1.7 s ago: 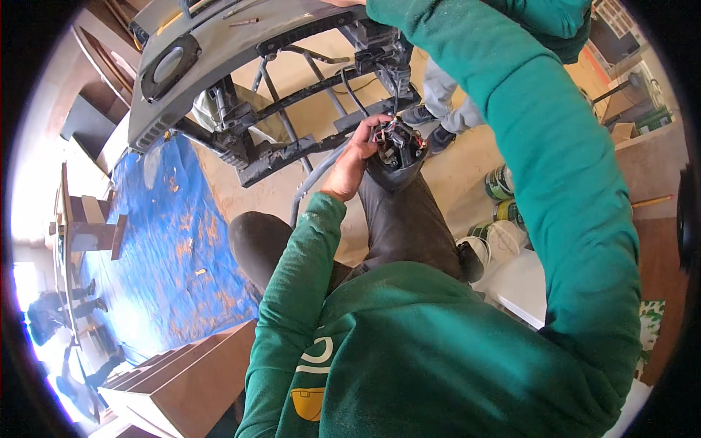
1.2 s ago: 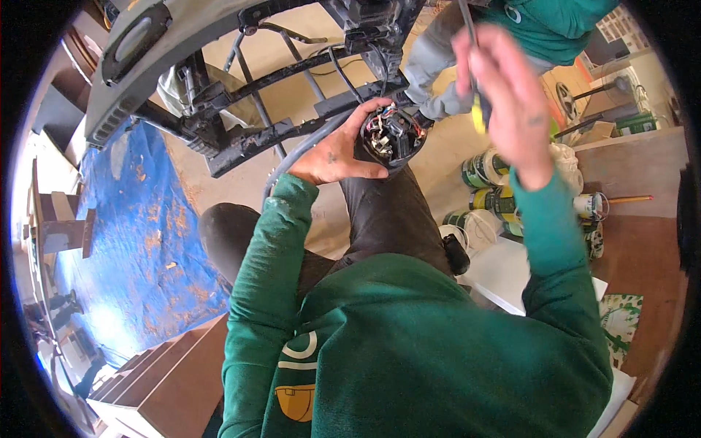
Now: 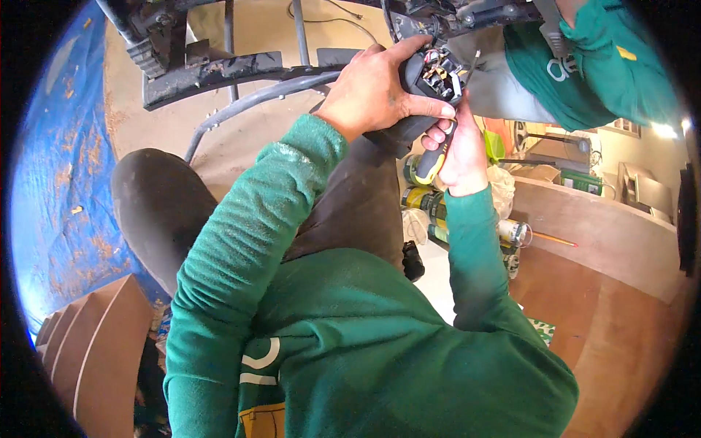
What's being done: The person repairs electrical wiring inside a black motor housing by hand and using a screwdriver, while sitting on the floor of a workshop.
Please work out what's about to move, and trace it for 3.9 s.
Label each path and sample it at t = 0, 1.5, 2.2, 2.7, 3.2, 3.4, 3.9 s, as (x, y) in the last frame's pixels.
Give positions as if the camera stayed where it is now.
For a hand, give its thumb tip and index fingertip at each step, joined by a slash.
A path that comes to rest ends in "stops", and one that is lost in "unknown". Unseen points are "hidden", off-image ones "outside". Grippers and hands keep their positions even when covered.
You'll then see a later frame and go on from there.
black motor housing with exposed wiring: (427, 90) (439, 109) (427, 102) (426, 97) (423, 93) stops
screwdriver with yellow and black handle: (450, 120) (460, 149) (457, 145) (466, 124) (467, 118) stops
left hand: (438, 115)/(418, 42) (436, 143)/(447, 62) (427, 134)/(443, 55) (426, 132)/(437, 48) (428, 127)/(434, 49) (427, 122)/(435, 47) (419, 131)/(435, 51)
right hand: (466, 91)/(446, 107) (483, 125)/(445, 117) (476, 120)/(446, 117) (439, 117)/(441, 118) (447, 111)/(441, 113) (447, 105)/(442, 108) (434, 112)/(440, 107)

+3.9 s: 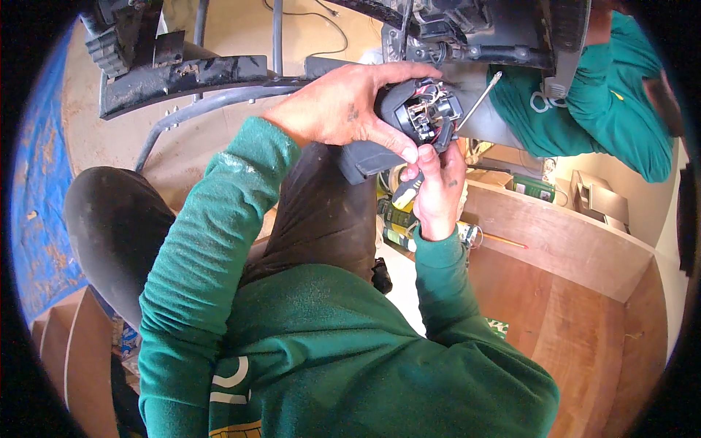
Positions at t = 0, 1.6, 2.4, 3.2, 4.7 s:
black motor housing with exposed wiring: (411, 118) (393, 134) (399, 144) (395, 141) (339, 146)
screwdriver with yellow and black handle: (445, 143) (441, 202) (399, 249) (397, 248) (384, 177)
left hand: (407, 164)/(432, 78) (391, 158)/(400, 89) (392, 120)/(404, 91) (403, 140)/(397, 88) (330, 106)/(315, 83)
right hand: (422, 143)/(423, 133) (430, 211)/(411, 194) (400, 256)/(390, 218) (396, 252)/(396, 211) (354, 188)/(365, 160)

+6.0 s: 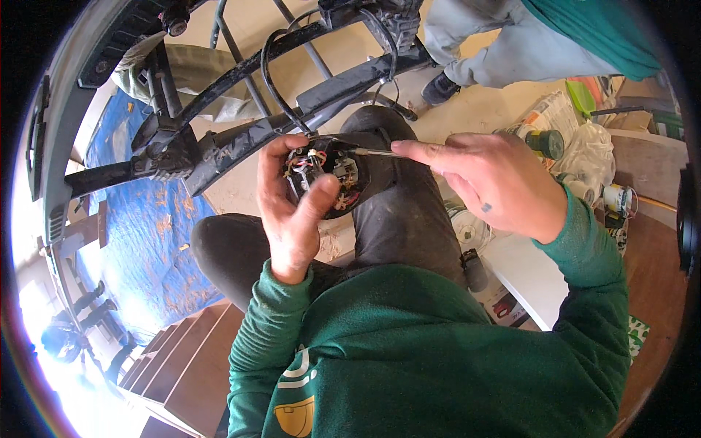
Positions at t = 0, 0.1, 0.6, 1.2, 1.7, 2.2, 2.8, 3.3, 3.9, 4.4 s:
screwdriver with yellow and black handle: (438, 157) (440, 157) (461, 142) (429, 142) (428, 141) (425, 138) (442, 128) (426, 128) (430, 125) (423, 134)
left hand: (331, 175)/(301, 141) (323, 159)/(302, 143) (325, 149)/(307, 140) (331, 151)/(312, 140) (334, 149)/(314, 138) (332, 150)/(314, 138) (329, 155)/(313, 140) (334, 155)/(315, 140) (324, 156)/(312, 141) (314, 155)/(313, 141)
right hand: (455, 170)/(402, 145) (452, 166)/(400, 142) (442, 158)/(394, 139) (432, 147)/(385, 138) (431, 146)/(385, 139) (425, 145)/(385, 138) (433, 139)/(399, 132) (419, 139)/(380, 132) stops

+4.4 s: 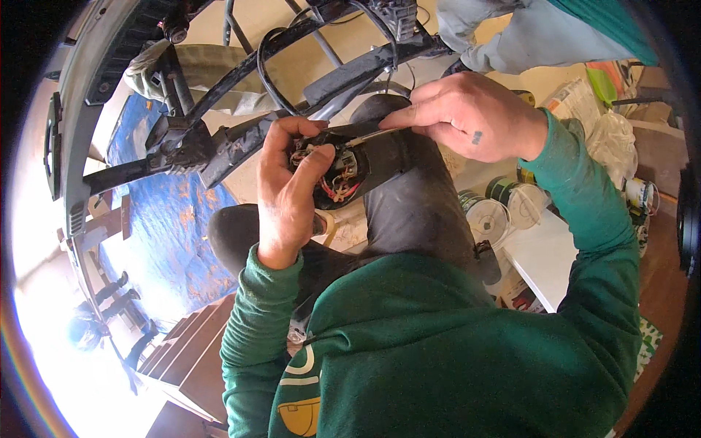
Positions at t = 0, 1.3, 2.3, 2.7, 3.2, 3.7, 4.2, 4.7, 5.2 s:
black motor housing with exposed wiring: (347, 164) (349, 165) (352, 164) (353, 165) (350, 166) (351, 165) (352, 165) (344, 161) (337, 152)
screwdriver with yellow and black handle: (427, 120) (424, 127) (441, 122) (444, 136) (442, 130) (438, 127) (426, 124) (444, 116) (361, 191)
left hand: (318, 145)/(317, 131) (310, 146)/(316, 129) (334, 142)/(319, 131) (332, 143)/(316, 132) (328, 146)/(309, 138) (332, 145)/(311, 138) (330, 145)/(309, 139) (296, 141)/(297, 142) (287, 132)/(304, 140)
right hand: (430, 124)/(386, 122) (428, 136)/(393, 129) (436, 134)/(396, 125) (441, 148)/(397, 130) (436, 146)/(394, 128) (432, 140)/(385, 128) (418, 139)/(383, 134) (426, 133)/(421, 116) (350, 202)/(325, 187)

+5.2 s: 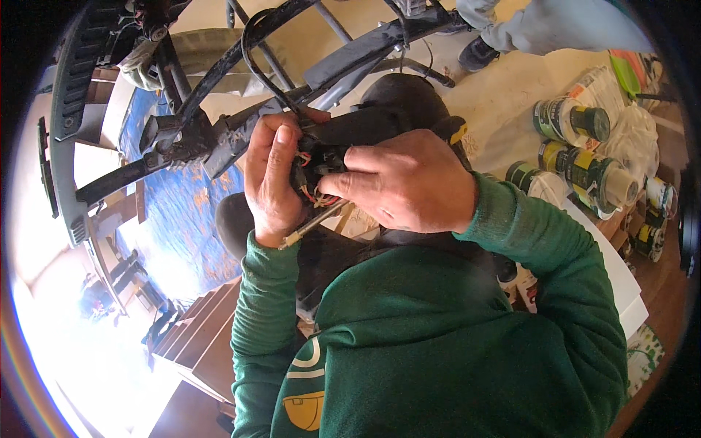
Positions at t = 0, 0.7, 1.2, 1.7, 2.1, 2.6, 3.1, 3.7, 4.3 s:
black motor housing with exposed wiring: (340, 145) (331, 155) (335, 159) (334, 159) (332, 161) (329, 162) (329, 162) (340, 153) (336, 145)
screwdriver with yellow and black handle: (367, 186) (389, 182) (398, 139) (395, 139) (392, 139) (391, 141) (395, 140) (490, 126) (490, 147)
left hand: (282, 125)/(303, 131) (287, 128)/(306, 122) (246, 157)/(269, 143) (285, 207)/(281, 166) (280, 198)/(289, 167) (281, 175)/(277, 152) (290, 165)/(283, 144) (293, 178)/(298, 153) (278, 174)/(290, 178)
right hand: (355, 198)/(326, 184) (363, 196)/(342, 151) (369, 191)/(355, 113) (361, 192)/(354, 114) (361, 193)/(357, 113) (363, 191)/(355, 117) (363, 191)/(357, 116) (489, 128)/(454, 110) (542, 160)/(491, 129)

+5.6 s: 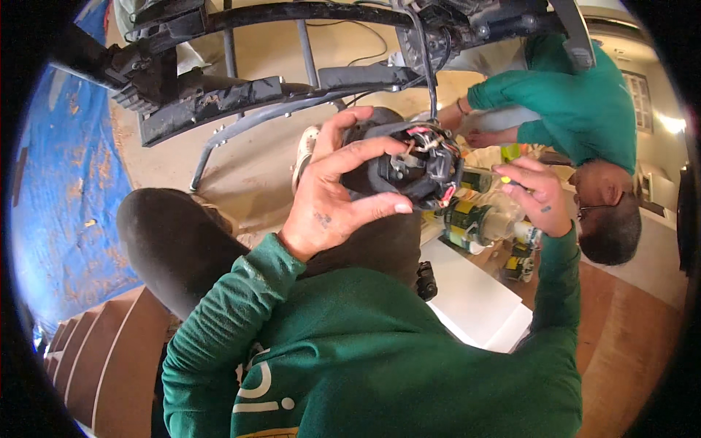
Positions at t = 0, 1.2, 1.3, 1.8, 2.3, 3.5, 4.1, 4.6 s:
black motor housing with exposed wiring: (410, 164) (434, 174) (437, 174) (438, 174) (439, 174) (433, 176) (408, 153) (403, 149)
screwdriver with yellow and black handle: (504, 180) (526, 158) (526, 156) (532, 159) (531, 161) (514, 166) (508, 151) (507, 145)
left hand: (405, 214)/(399, 151) (431, 233)/(421, 167) (433, 232)/(422, 168) (438, 231)/(426, 169) (439, 231)/(428, 168) (433, 224)/(414, 165) (419, 180)/(388, 131) (407, 158)/(378, 117)
right hand: (507, 189)/(496, 167) (532, 167)/(521, 154) (531, 161)/(522, 152) (536, 169)/(526, 154) (534, 172)/(525, 157) (520, 175)/(505, 159) (511, 158)/(496, 140) (509, 152)/(492, 134)

